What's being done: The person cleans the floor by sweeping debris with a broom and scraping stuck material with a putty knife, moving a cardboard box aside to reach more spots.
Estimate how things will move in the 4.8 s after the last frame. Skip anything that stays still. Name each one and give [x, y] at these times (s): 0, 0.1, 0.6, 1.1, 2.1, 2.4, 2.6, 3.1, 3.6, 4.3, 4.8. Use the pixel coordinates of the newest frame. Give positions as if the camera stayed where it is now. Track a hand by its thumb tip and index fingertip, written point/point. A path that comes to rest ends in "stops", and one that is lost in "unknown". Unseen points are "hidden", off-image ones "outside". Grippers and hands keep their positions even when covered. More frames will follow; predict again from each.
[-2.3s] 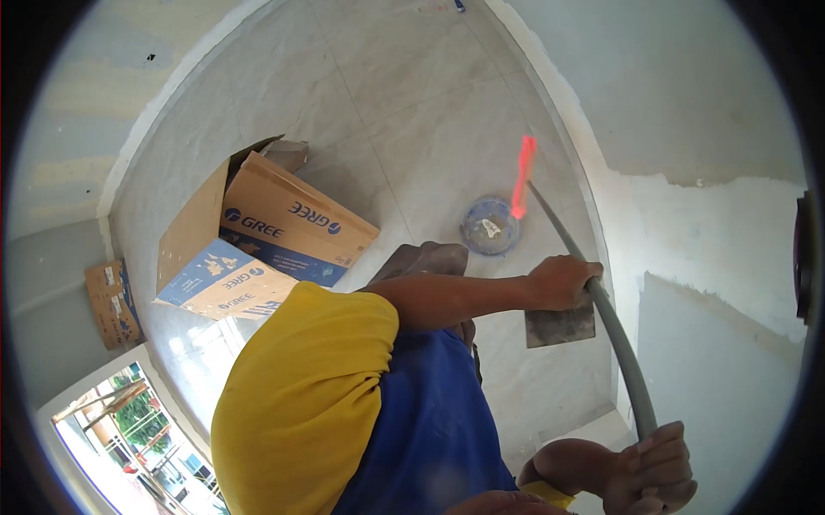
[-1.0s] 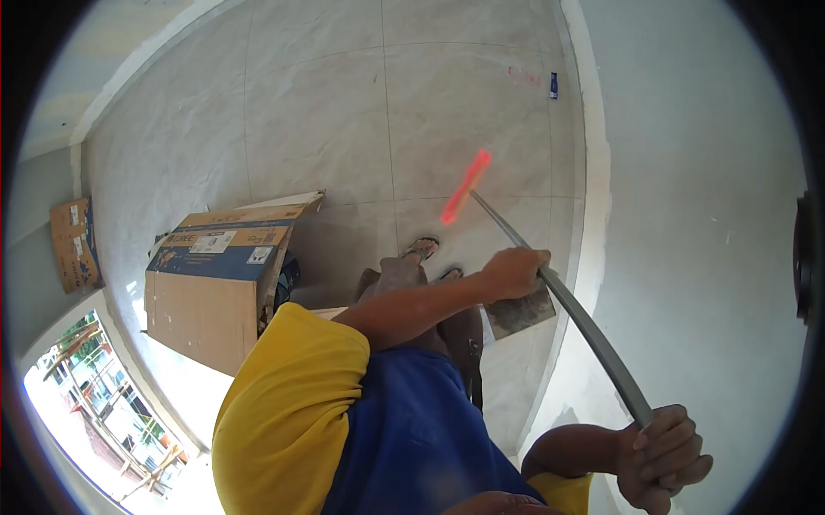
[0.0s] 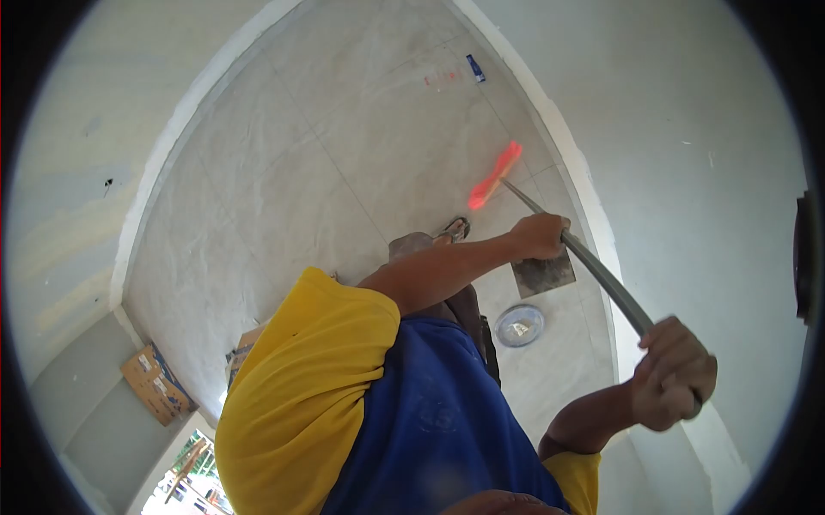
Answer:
broom with pink bristles: [534, 207] [543, 194] [432, 8] [622, 143] [628, 374] [625, 416] [619, 372] [627, 371] [629, 437] [576, 446] [560, 429]
wide metal putty knife: [543, 273] [542, 275] [411, 75] [584, 232] [581, 386] [572, 429] [561, 376] [573, 374] [591, 448] [534, 432] [517, 411]
left hand: [564, 245]/[555, 236] [572, 242]/[560, 231] [435, 57]/[429, 51] [605, 223]/[606, 216] [597, 379]/[599, 375] [591, 429]/[596, 423] [578, 374]/[585, 364] [592, 362]/[589, 354] [605, 443]/[608, 438] [554, 423]/[554, 416] [534, 402]/[531, 398]
right hand: [686, 409]/[672, 387] [700, 454]/[688, 422] [502, 89]/[502, 91] [779, 267]/[753, 280] [635, 471]/[624, 472] outside [600, 491]/[596, 489] [637, 458]/[634, 459] outside [569, 500]/[564, 500] [558, 480]/[555, 480]

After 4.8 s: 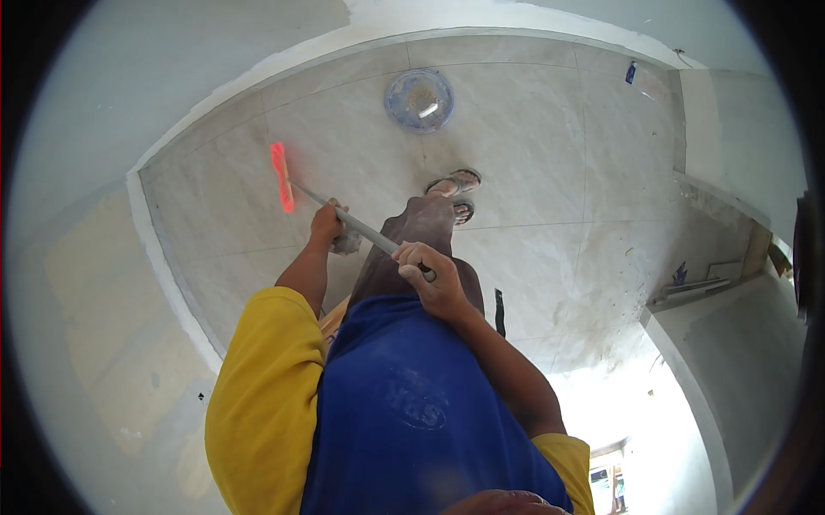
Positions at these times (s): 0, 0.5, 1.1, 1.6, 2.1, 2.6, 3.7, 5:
broom with pink bristles: [322, 202] [444, 139] [514, 200] [706, 250] [705, 170] [760, 161] [754, 234] [749, 257]
wide metal putty knife: [346, 239] [460, 216] [496, 241] [670, 284] [662, 213] [721, 195] [716, 244] [707, 259]
left hand: [349, 208]/[341, 210] [471, 187]/[469, 175] [499, 215]/[497, 209] [682, 261]/[680, 254] [674, 192]/[670, 189] [732, 184]/[728, 178] [723, 238]/[722, 236] [713, 259]/[711, 252]
right hand: [402, 270]/[413, 272] [698, 231]/[670, 236] [665, 260]/[651, 276] [770, 376]/[758, 383] [767, 288]/[761, 292] unknown

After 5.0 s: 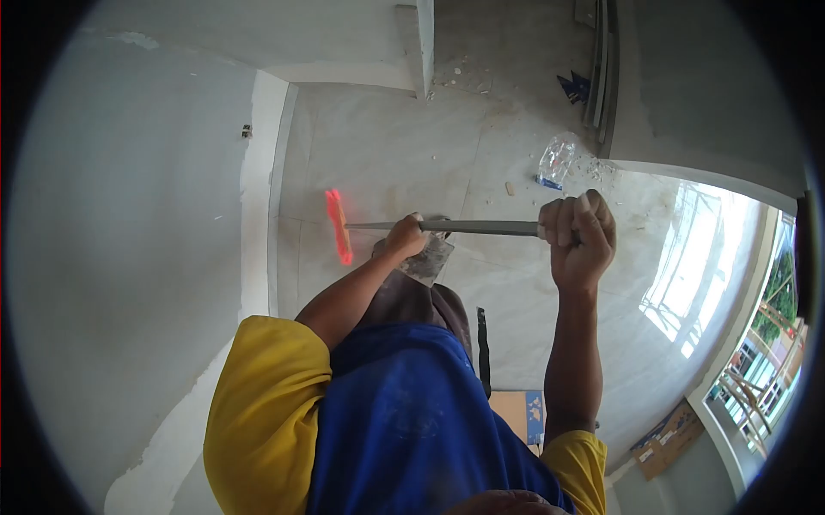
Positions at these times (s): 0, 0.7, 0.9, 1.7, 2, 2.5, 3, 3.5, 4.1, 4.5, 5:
broom with pink bristles: [387, 225] [574, 243] [563, 339] [586, 165] [583, 339] [556, 293] [492, 375] [532, 313] [638, 371] [682, 294] [706, 364]
wide metal putty knife: [427, 259] [560, 325] [523, 398] [499, 182] [495, 360] [471, 276] [423, 367] [455, 268] [580, 372] [611, 282] [649, 362]
left hand: [440, 226]/[430, 227] [592, 295]/[581, 288] [551, 381]/[552, 376] [525, 183]/[525, 182] [517, 362]/[521, 360] [491, 293]/[491, 293] [450, 377]/[453, 370] [479, 276]/[484, 273] [594, 381]/[596, 374] [629, 287]/[631, 280] [664, 365]/[665, 357]
right hand: [595, 202]/[596, 232] [679, 498]/[661, 500] outside [580, 376]/[570, 369] outside [509, 475]/[495, 472] outside [451, 456]/[440, 452] [651, 469]/[643, 469] [706, 399]/[698, 404] [696, 472]/[692, 471]

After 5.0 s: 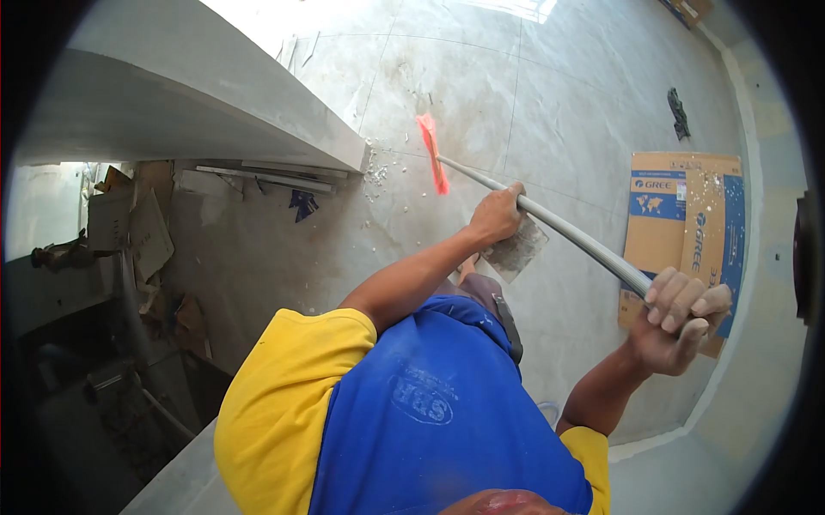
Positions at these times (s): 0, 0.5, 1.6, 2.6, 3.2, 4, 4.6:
broom with pink bristles: [491, 183] outside outside outside [440, 32] [441, 79] [476, 112]
wide metal putty knife: [514, 248] [428, 49] [425, 7] [500, 9] [508, 80] [506, 128] [531, 150]
left hand: [526, 205]/[518, 198] [410, 23]/[402, 33] outside outside [493, 51]/[486, 57] [504, 89]/[497, 92] [521, 123]/[517, 120]
right hand: [697, 314]/[693, 309] [444, 9]/[459, 13] outside outside outside outside [620, 16]/[620, 42]

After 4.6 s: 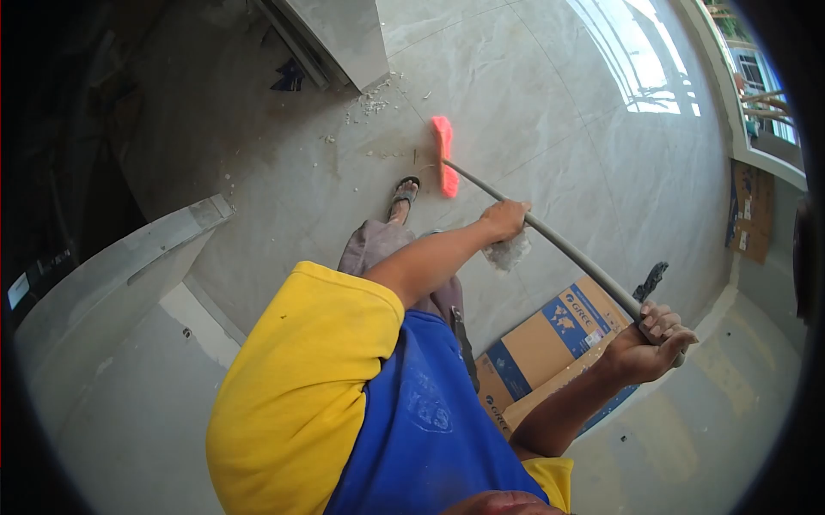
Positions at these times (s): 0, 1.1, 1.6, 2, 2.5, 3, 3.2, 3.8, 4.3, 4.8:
broom with pink bristles: [495, 194] [444, 245] [372, 274] [391, 284] [341, 280] [284, 240] [284, 261] [343, 236] [328, 305] [360, 347]
wide metal putty knife: [507, 248] [451, 287] [378, 318] [400, 331] [351, 317] [300, 264] [299, 284] [368, 277] [380, 326] [360, 319]
left hand: [524, 221]/[523, 212] [463, 260]/[466, 251] [395, 289]/[397, 278] [412, 305]/[419, 296] [361, 291]/[364, 284] [307, 238]/[307, 234] [306, 256]/[308, 250] [373, 244]/[373, 245] [370, 302]/[372, 289] [368, 303]/[355, 284]
right hand: [689, 338]/[660, 343] [591, 372]/[571, 372] [503, 450]/[484, 444] [519, 451]/[496, 445] [466, 437]/[448, 432] [398, 347]/[385, 345] [414, 388]/[402, 386] [476, 375]/[464, 372] [494, 435]/[481, 436] [565, 506]/[544, 500]

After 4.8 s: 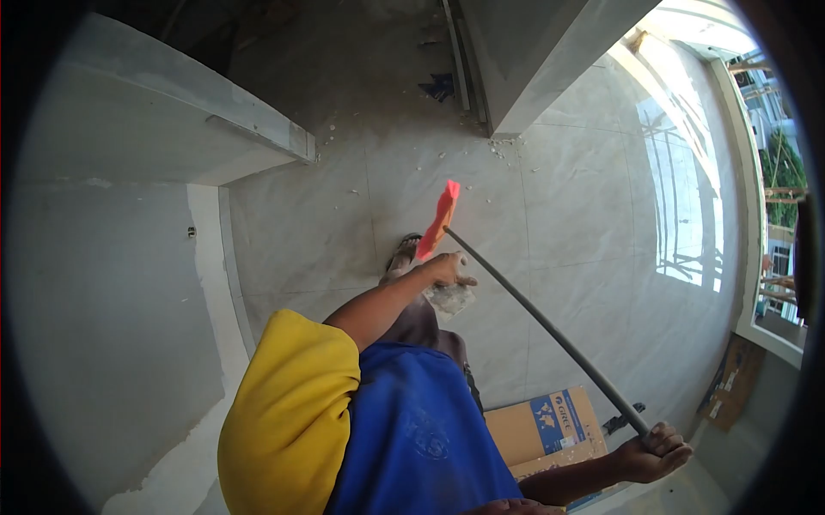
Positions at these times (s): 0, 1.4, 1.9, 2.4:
wide metal putty knife: [450, 297] hidden hidden [460, 195]

